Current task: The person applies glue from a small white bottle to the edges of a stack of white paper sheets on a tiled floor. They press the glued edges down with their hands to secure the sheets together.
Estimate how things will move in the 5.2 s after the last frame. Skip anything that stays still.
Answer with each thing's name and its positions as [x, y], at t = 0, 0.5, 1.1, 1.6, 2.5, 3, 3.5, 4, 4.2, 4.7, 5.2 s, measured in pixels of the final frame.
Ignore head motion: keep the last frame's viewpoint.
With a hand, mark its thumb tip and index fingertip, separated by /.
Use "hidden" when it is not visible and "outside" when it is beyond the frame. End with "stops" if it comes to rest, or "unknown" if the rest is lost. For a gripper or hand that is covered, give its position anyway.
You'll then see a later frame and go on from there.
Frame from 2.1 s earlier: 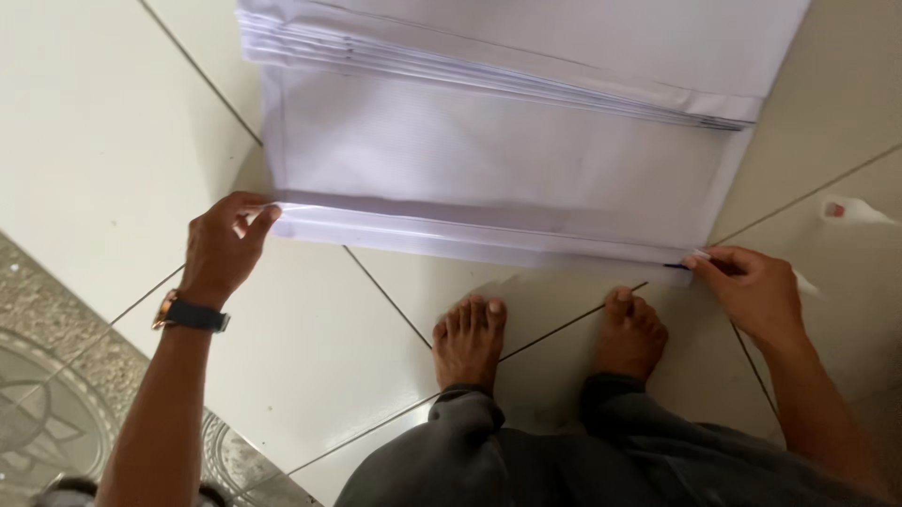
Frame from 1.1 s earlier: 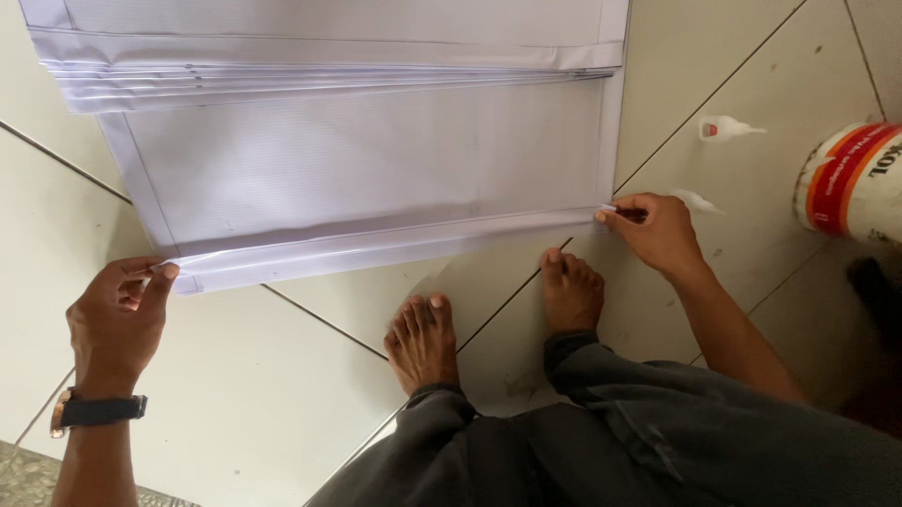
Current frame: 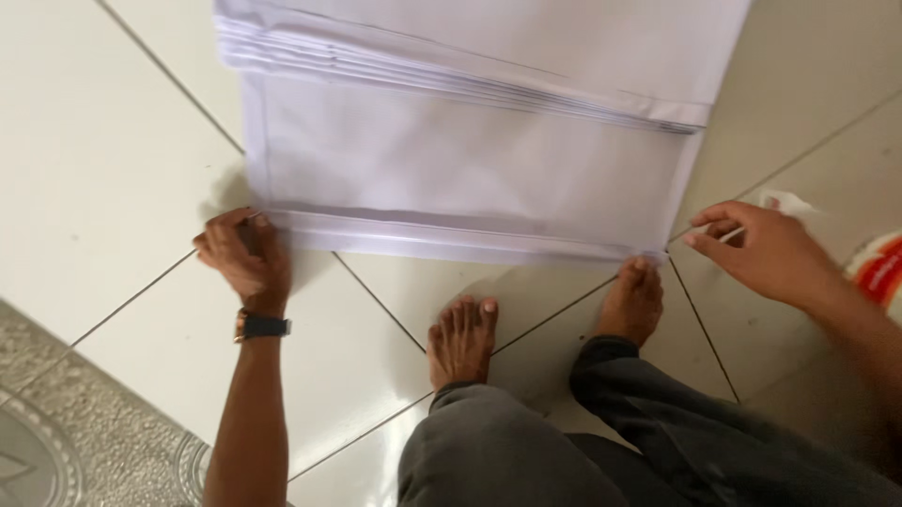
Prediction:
small white glue bottle: [746, 267] [746, 267] [746, 267] [746, 267] [746, 267] [746, 267] [746, 267] [746, 267] [746, 267] [746, 267] [748, 243]
white sheet with folded hems: [465, 180] [459, 176] [454, 176] [456, 173] [452, 170] [463, 161] [455, 170] [457, 172] [450, 175] [449, 170] [469, 173]
left hand: [258, 223]/[254, 217] [256, 219]/[248, 220] [252, 220]/[244, 217] [220, 190]/[196, 186] [203, 173]/[180, 133] [203, 161]/[189, 129] [210, 165]/[202, 131] [212, 164]/[206, 134] [209, 168]/[216, 182] [220, 159]/[227, 146] [278, 239]/[272, 226]
right hand: [688, 241]/[695, 232] [369, 242]/[333, 238] [316, 252]/[274, 234] [316, 250]/[257, 234] [364, 264]/[323, 237] [480, 265]/[445, 241] [624, 294]/[590, 254] [683, 295]/[648, 258] [696, 299]/[654, 261] [704, 303]/[714, 309] [729, 236]/[752, 233]

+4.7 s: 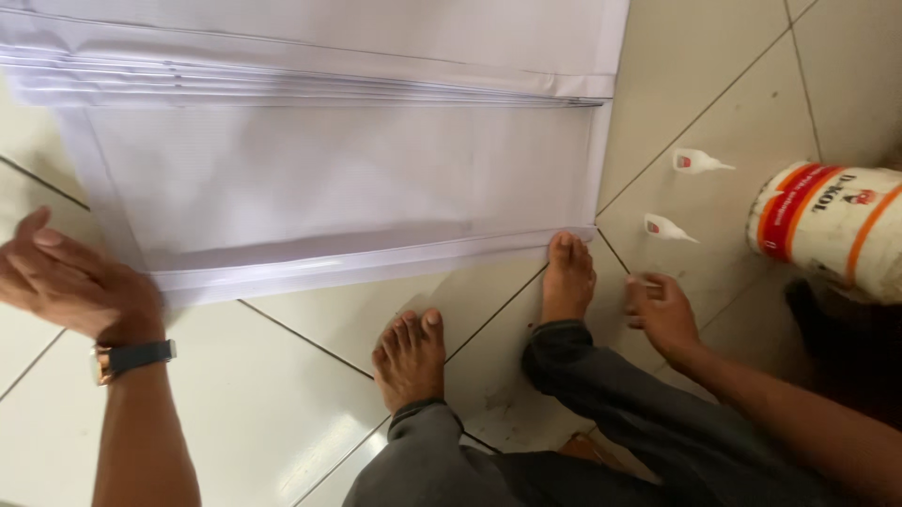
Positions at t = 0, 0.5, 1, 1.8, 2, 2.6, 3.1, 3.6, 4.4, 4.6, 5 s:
small white glue bottle: [665, 228] [660, 208] [235, 249] [190, 275] [238, 267] [373, 261] [479, 253] [547, 244] [293, 179] stops
white sheet with folded hems: [345, 190] [371, 188] [379, 184] [379, 190] [376, 188] [374, 187] [365, 180] [366, 183] [376, 178] [365, 188] [362, 187]
left hand: [31, 239]/[45, 215] [155, 307]/[141, 295] [108, 311]/[106, 301] [114, 312]/[107, 308] [110, 315]/[104, 307] [112, 311]/[106, 305] [111, 311]/[112, 303] [113, 310]/[109, 305] [116, 288]/[105, 296] [106, 288]/[60, 293] [100, 293]/[58, 292]
right hand: [630, 276]/[641, 277] [642, 208]/[662, 202] [245, 264]/[198, 249] [196, 293]/[167, 284] [238, 288]/[208, 277] [384, 271]/[358, 263] [489, 258]/[478, 250] [558, 256]/[533, 237] [273, 194]/[261, 172] [288, 268]/[287, 241] [187, 332]/[103, 315]

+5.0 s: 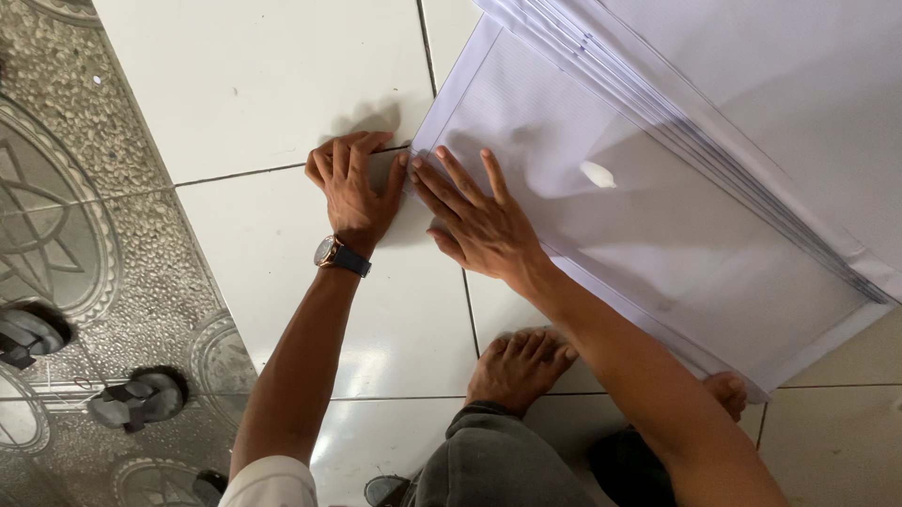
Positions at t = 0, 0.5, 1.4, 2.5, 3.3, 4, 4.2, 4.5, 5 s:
small white glue bottle: [598, 175] [598, 175] [598, 175] outside [741, 368] [807, 418] [811, 422] [834, 433] [870, 455]
white sheet with folded hems: [627, 218] [627, 218] [627, 218] [627, 218] [658, 231] [648, 228] [649, 228] [650, 230] [658, 232]
left hand: [407, 156]/[387, 136] [408, 153]/[387, 137] [416, 152]/[397, 141] [681, 292]/[701, 272] [735, 408]/[759, 397] [719, 404]/[753, 396] [716, 404]/[751, 395] [697, 391]/[725, 380] [681, 388]/[742, 400]
right hand: [430, 226]/[408, 174] [503, 270]/[479, 220] [658, 361]/[644, 318] outside [771, 384]/[762, 375] [814, 433]/[814, 417] [820, 435]/[821, 417] [838, 449]/[840, 425] [866, 457]/[882, 455]

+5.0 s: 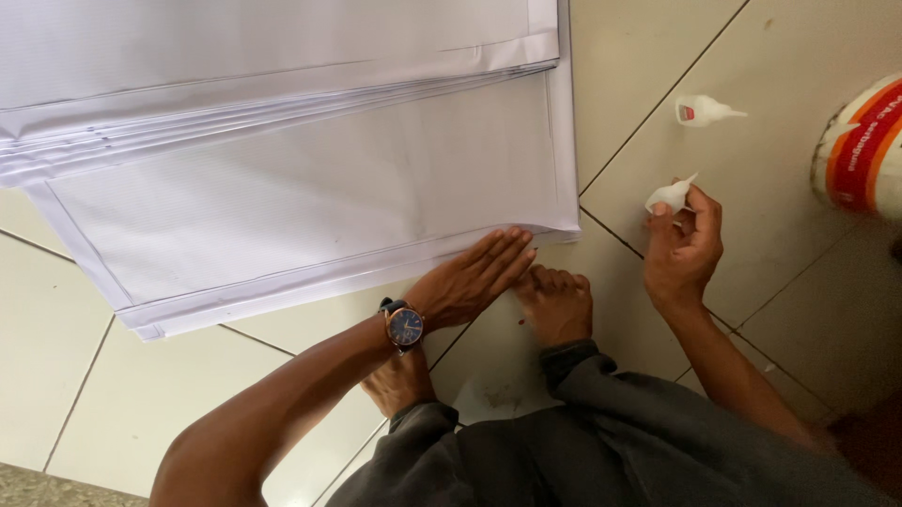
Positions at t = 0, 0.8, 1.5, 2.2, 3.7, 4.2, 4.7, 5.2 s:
stack of white sheets: [282, 56] [282, 56] [282, 56] [251, 35] [314, 142] [304, 134] [302, 119] [303, 97]
left hand: [495, 281]/[535, 252] [546, 277]/[591, 231] [351, 317]/[362, 286] outside [119, 307]/[81, 293] [115, 311]/[77, 298] [94, 309]/[88, 301] [46, 285]/[43, 254]
right hand: [666, 204]/[682, 187] [661, 200]/[678, 184] [670, 202]/[689, 203] [548, 58]/[547, 60] [555, 206]/[575, 195] [548, 220]/[574, 209] [557, 202]/[574, 181] [579, 128]/[578, 114]

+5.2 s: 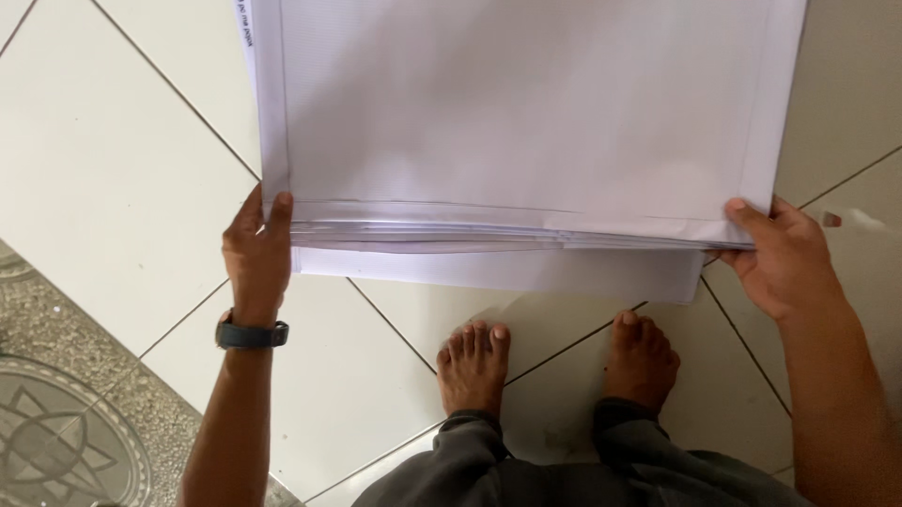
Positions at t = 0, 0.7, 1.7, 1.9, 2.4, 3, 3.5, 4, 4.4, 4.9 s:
stack of white sheets: [521, 113] [535, 103] [578, 72] [586, 69] [588, 69] [510, 72] [496, 85] [496, 77] stops
white sheet with plain edge: [500, 275] [500, 275] [478, 271] [481, 269] [473, 269] [496, 266] stops
left hand: [284, 196]/[280, 174] [170, 157]/[262, 131] [311, 119]/[283, 99] [321, 121]/[318, 120] [278, 158]/[249, 140] [279, 142]/[278, 137] [309, 186]/[279, 166] [281, 182]/[286, 180] [274, 237]/[258, 222] [240, 171]/[261, 188]
right hand: [735, 202]/[731, 192] [747, 175]/[753, 169] [406, 159]/[405, 164] [423, 136]/[417, 151] [448, 97]/[450, 118] [619, 132]/[659, 94] [707, 187]/[738, 178] [688, 204]/[738, 191] [655, 228]/[735, 185] [679, 226]/[721, 157]

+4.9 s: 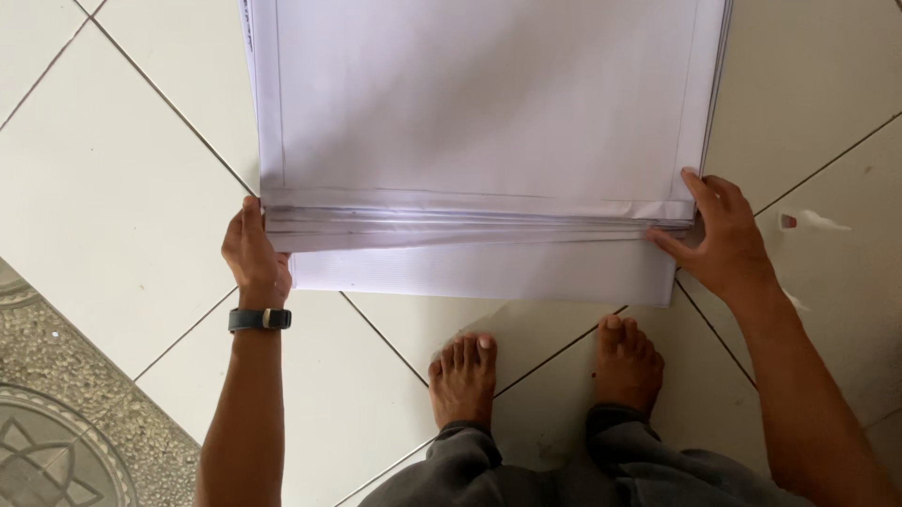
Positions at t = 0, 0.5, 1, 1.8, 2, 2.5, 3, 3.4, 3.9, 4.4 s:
stack of white sheets: [486, 110] [477, 109] [476, 101] [500, 112] [503, 135] [505, 71] [488, 67] [493, 41] [497, 57] [502, 81]
left hand: [249, 196]/[268, 211] [282, 157]/[264, 162] [275, 149]/[273, 144] [285, 181]/[295, 168] [292, 195]/[297, 208] [249, 140]/[228, 147] [217, 183]/[154, 166] [246, 160]/[239, 166] [279, 14]/outside [298, 89]/[249, 66]
right hand: [653, 237]/[686, 173] [692, 199]/[716, 177] [709, 220]/[687, 232] [676, 161]/[693, 149] [684, 175]/[684, 178] [780, 134]/[812, 108] [841, 138]/outside [801, 131]/[891, 89] [722, 16]/outside [698, 87]/[748, 63]

